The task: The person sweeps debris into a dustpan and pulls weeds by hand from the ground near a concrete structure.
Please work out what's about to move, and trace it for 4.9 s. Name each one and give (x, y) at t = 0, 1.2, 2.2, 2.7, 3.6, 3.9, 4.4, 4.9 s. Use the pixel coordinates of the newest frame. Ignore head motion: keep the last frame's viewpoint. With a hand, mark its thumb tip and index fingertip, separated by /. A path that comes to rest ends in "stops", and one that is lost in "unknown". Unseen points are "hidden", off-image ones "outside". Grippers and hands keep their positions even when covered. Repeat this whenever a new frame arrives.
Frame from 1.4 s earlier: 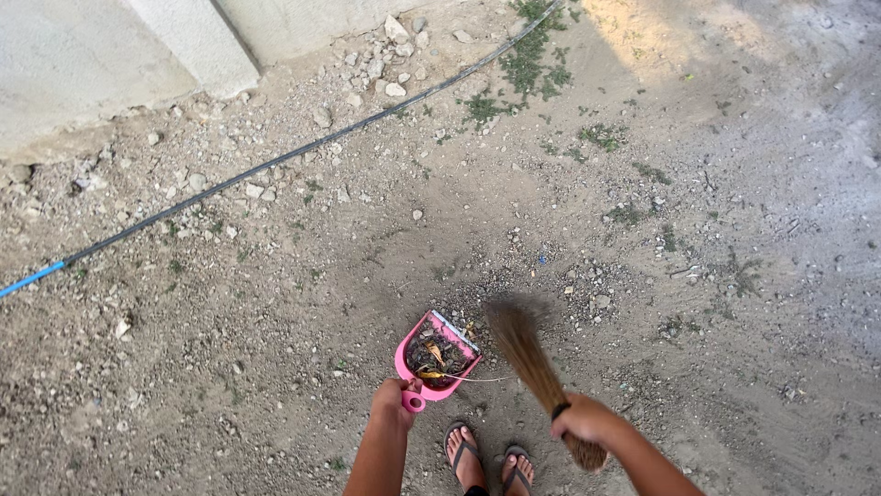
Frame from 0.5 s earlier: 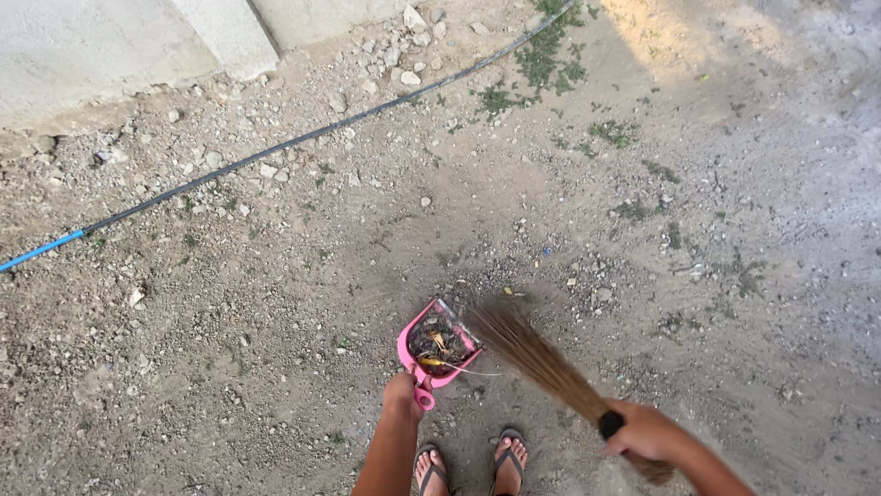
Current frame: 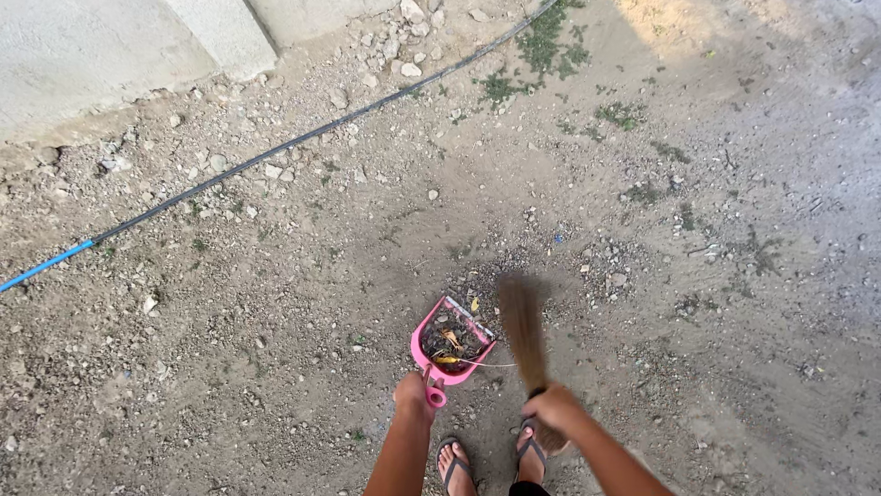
pink long-handled dustpan: (450, 343) (450, 361) (456, 362) (450, 364) (440, 367) (446, 358) (444, 357) (430, 378)
brown stick broom: (529, 354) (559, 380) (616, 364) (545, 383) (528, 406) (510, 342) (516, 366) (504, 404)
left hand: (418, 377)/(417, 378) (424, 389)/(432, 385) (421, 393)/(420, 394) (426, 386)/(427, 384) (414, 384)/(416, 379) (407, 386)/(406, 387) (405, 393)/(404, 395) (403, 397)/(406, 394)
right hand: (525, 411)/(537, 400) (604, 443)/(598, 390) (637, 393)/(629, 408) (562, 430)/(557, 415) (563, 479)/(565, 420) (514, 403)/(528, 361) (539, 428)/(533, 370) (555, 482)/(545, 420)

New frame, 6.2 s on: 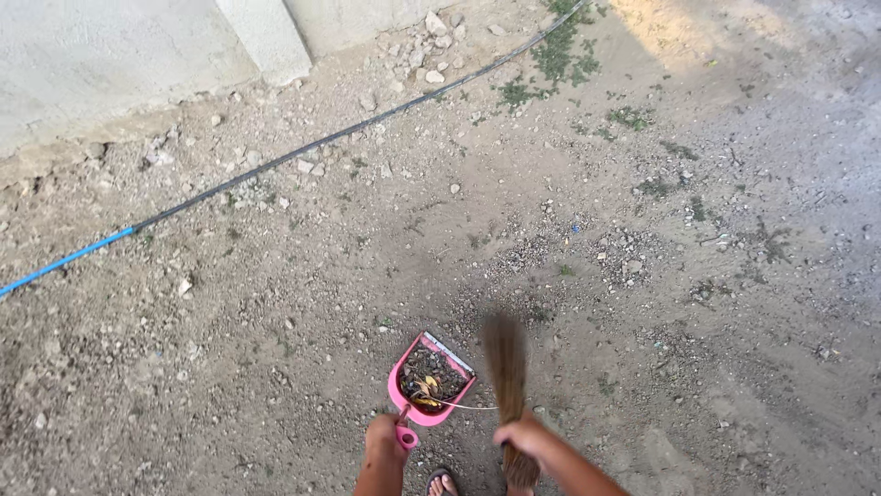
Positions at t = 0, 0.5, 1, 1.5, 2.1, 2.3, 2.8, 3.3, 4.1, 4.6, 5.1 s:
pink long-handled dustpan: (429, 382) (466, 354) (505, 323) (496, 314) (487, 317) (489, 315) (472, 319) (465, 323) (470, 313) (484, 323) (476, 325)
brown stick broom: (509, 393) (565, 389) (615, 354) (594, 279) (591, 307) (577, 261) (583, 284) (512, 308) (527, 333) (536, 286) (574, 344)
left hand: (400, 413)/(399, 414) (426, 377)/(431, 375) (463, 347)/(467, 346) (470, 337)/(473, 333) (465, 336)/(469, 334) (463, 341)/(466, 338) (446, 343)/(448, 340) (440, 339)/(442, 334) (451, 326)/(455, 321) (449, 345)/(451, 345) (447, 348)/(450, 346)
right hand: (498, 438)/(504, 424) (582, 455)/(580, 413) (627, 399)/(624, 387) (596, 311)/(598, 310) (619, 329)/(609, 317) (591, 289)/(591, 290) (605, 299)/(601, 291) (520, 345)/(522, 335) (539, 372)/(536, 369) (538, 325)/(544, 314) (598, 380)/(593, 364)

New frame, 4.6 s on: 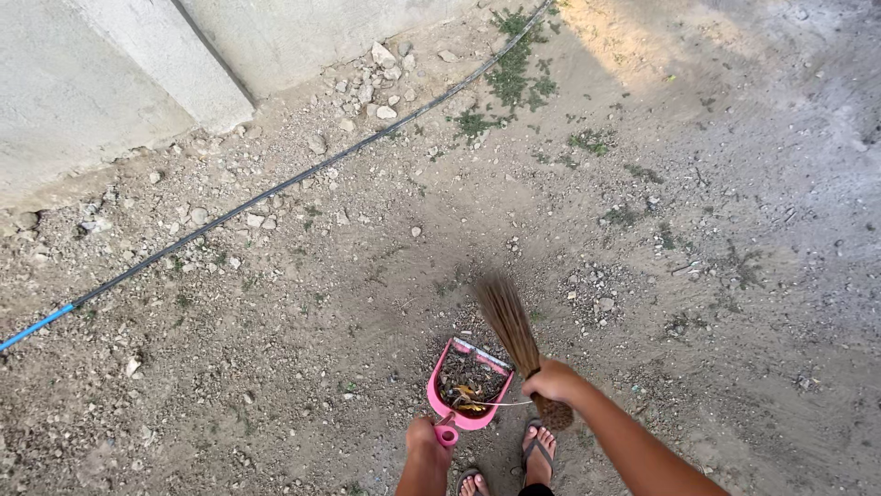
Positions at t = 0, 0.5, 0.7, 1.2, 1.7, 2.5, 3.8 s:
pink long-handled dustpan: (467, 386) (458, 390) (460, 393) (462, 402) (471, 387) (500, 241) (637, 89)
brown stick broom: (519, 344) (569, 422) (563, 378) (554, 438) (539, 432) (563, 294) (699, 140)
left hand: (429, 419)/(432, 417) (427, 423)/(430, 419) (423, 425)/(427, 425) (430, 430)/(435, 431) (452, 418)/(453, 418) (472, 277)/(473, 276) (606, 121)/(606, 124)
right hand: (525, 396)/(532, 376) (603, 473)/(594, 444) (569, 419)/(575, 421) (580, 486)/(575, 481) (563, 487)/(565, 480) (559, 335)/(564, 331) (694, 168)/(695, 169)

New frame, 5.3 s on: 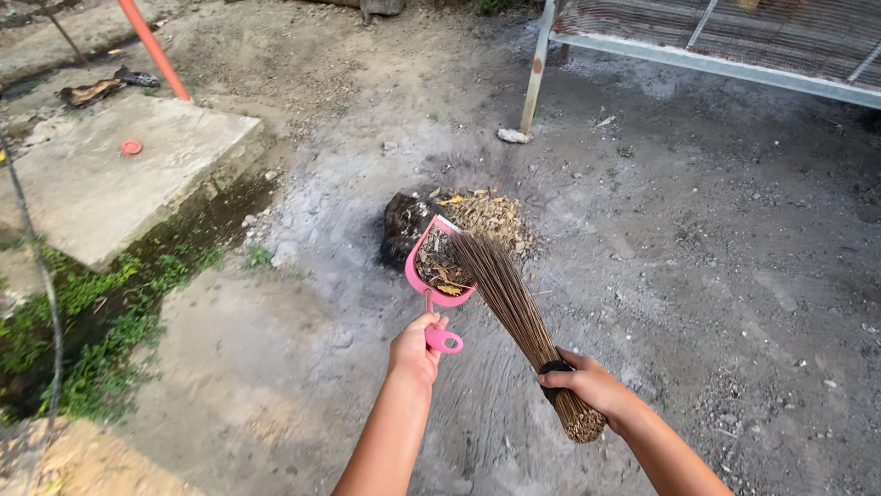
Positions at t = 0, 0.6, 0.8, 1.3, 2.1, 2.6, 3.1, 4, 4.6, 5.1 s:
pink long-handled dustpan: (439, 267) (474, 169) (474, 152) (476, 131) (483, 121) (481, 91) (472, 88) (361, 159) (279, 192) (246, 206)
brown stick broom: (526, 331) (554, 217) (553, 197) (559, 181) (558, 176) (551, 177) (544, 180) (465, 186) (388, 193) (334, 184)
left hand: (432, 315)/(433, 315) (490, 209)/(485, 211) (495, 196)/(493, 197) (506, 192)/(500, 193) (503, 188)/(490, 181) (498, 154)/(491, 148) (492, 155)/(478, 151) (387, 245)/(387, 244) (305, 261)/(306, 262) (265, 261)/(269, 262)
right hand: (544, 379)/(541, 358) (573, 243)/(569, 234) (569, 221)/(563, 219) (572, 203)/(569, 200) (575, 198)/(570, 190) (571, 204)/(566, 190) (569, 210)/(566, 192) (497, 204)/(494, 199) (414, 204)/(411, 211) (353, 185)/(355, 199)

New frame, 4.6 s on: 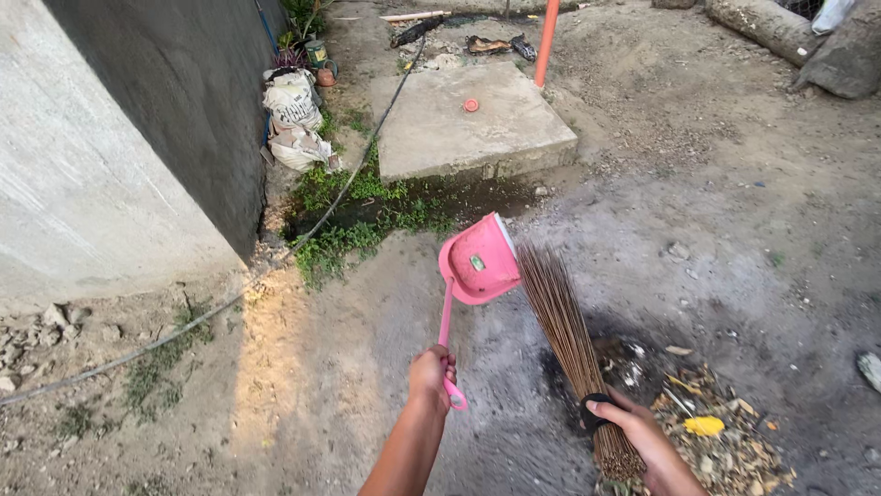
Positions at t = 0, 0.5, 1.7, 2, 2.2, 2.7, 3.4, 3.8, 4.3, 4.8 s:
pink long-handled dustpan: (476, 266) (454, 242) (392, 178) (371, 132) (365, 126) (361, 115) (353, 115) (352, 118) (354, 115) (359, 114)
brown stick broom: (578, 358) (537, 289) (442, 180) (428, 164) (426, 150) (420, 147) (378, 166) (399, 166) (387, 164) (392, 159)
left hand: (444, 350)/(445, 351) (429, 304)/(431, 307) (392, 215)/(390, 221) (382, 176)/(374, 181) (374, 163)/(368, 168) (372, 151)/(364, 156) (362, 155)/(353, 156) (352, 158)/(345, 157) (355, 155)/(348, 154) (357, 154)/(350, 151)
right hand: (594, 405)/(590, 398) (552, 309)/(546, 319) (455, 192)/(453, 202) (443, 172)/(442, 184) (439, 159)/(438, 169) (425, 146)/(426, 160) (383, 168)/(383, 179) (397, 168)/(398, 177) (384, 162)/(384, 174) (389, 158)/(389, 166)

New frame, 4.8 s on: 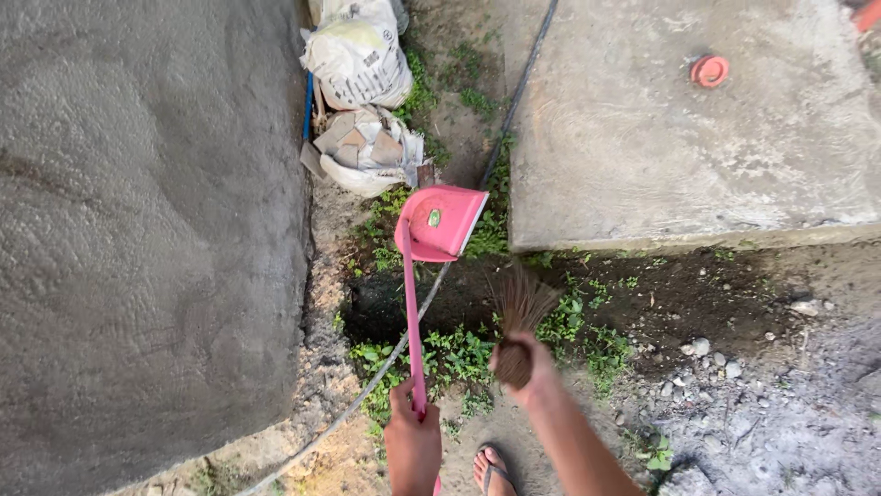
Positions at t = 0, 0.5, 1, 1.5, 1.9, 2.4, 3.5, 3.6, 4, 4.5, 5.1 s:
pink long-handled dustpan: (435, 227) (466, 215) (489, 204) (524, 204) (530, 220) (545, 227) (573, 258) (565, 254) (585, 254) (681, 253) (723, 257)
brown stick broom: (518, 328) (566, 337) (555, 344) (560, 324) (668, 325) (715, 296) (745, 279) (760, 285) (715, 268) (838, 309) (830, 299)
left hand: (429, 403)/(411, 379) (441, 395)/(427, 373) (469, 377)/(447, 351) (516, 370)/(485, 349) (526, 370)/(498, 352) (541, 370)/(514, 357) (563, 351)/(548, 350) (556, 342)/(538, 341) (579, 334)/(574, 340) (643, 297)/(648, 307) (700, 264)/(702, 270)
right hand: (512, 337)/(509, 342) (573, 350)/(560, 360) (582, 362)/(570, 376) (583, 342)/(567, 358) (675, 352)/(664, 363) (749, 306)/(727, 317) (782, 292)/(753, 308) (785, 295)/(756, 311) (743, 277)/(721, 295) (862, 330)/(832, 340) (803, 308)/(795, 319)

